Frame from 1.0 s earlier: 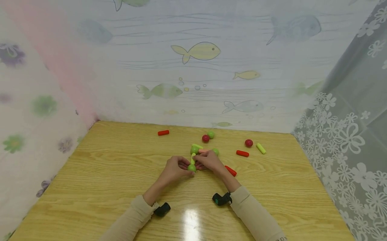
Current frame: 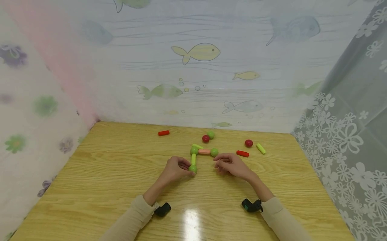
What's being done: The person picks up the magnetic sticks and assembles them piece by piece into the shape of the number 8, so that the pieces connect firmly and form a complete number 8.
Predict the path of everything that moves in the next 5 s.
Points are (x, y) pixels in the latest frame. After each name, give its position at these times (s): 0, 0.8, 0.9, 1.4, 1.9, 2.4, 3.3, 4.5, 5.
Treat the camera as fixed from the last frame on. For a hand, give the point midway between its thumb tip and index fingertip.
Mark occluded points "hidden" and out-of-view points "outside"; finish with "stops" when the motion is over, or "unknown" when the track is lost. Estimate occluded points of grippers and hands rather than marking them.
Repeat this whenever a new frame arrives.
red magnetic stick: hidden (230, 171) (230, 170) (228, 169) (226, 167) (226, 168) (218, 168) (203, 171) (203, 170)
right hand: (214, 161) (228, 170) (228, 170) (228, 170) (228, 169) (227, 169) (218, 168) (204, 170) (208, 170)

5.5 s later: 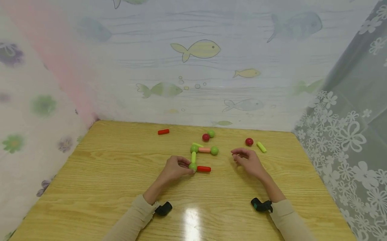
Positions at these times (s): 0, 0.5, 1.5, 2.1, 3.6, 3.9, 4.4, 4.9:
dark red magnetic ball: (249, 142) (249, 142) (249, 141) (235, 145) (216, 168) stops
right hand: (231, 154) (250, 139) (248, 139) (233, 144) (214, 167) stops

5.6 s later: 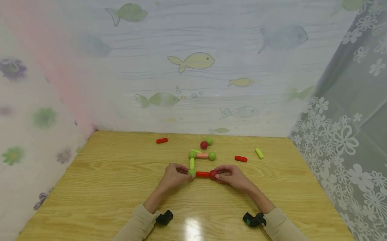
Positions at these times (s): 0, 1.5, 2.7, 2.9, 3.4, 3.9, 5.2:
red magnetic stick: (241, 159) (239, 158) (220, 161) (218, 162) (214, 163) stops
right hand: (214, 173) (238, 159) (218, 164) (216, 164) (213, 165) stops

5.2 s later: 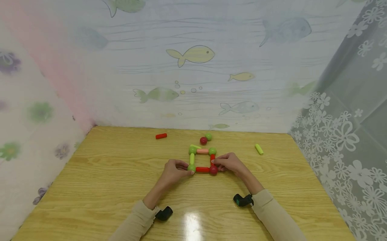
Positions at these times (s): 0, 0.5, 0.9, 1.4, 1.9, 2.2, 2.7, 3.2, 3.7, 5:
red magnetic stick: (161, 136) (161, 136) (161, 136) (162, 136) (161, 141) (160, 146) (168, 163) (182, 179) (189, 183) (190, 181)
left hand: (190, 170) (189, 169) (176, 155) (158, 135) (160, 143) (158, 147) (168, 163) (182, 180) (188, 184) (189, 180)

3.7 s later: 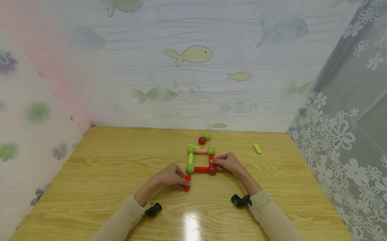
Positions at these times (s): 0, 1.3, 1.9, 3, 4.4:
green magnetic ball: (207, 137) (207, 137) (207, 137) (214, 138) (192, 195)
right hand: (210, 162) (212, 160) (210, 137) (213, 136) (191, 194)

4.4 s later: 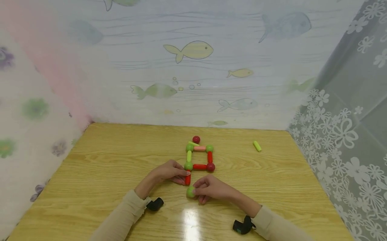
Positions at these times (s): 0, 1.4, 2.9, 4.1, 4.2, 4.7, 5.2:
right hand: (191, 191) (188, 189) (188, 188) (207, 181) (211, 180) (242, 158) (262, 147)

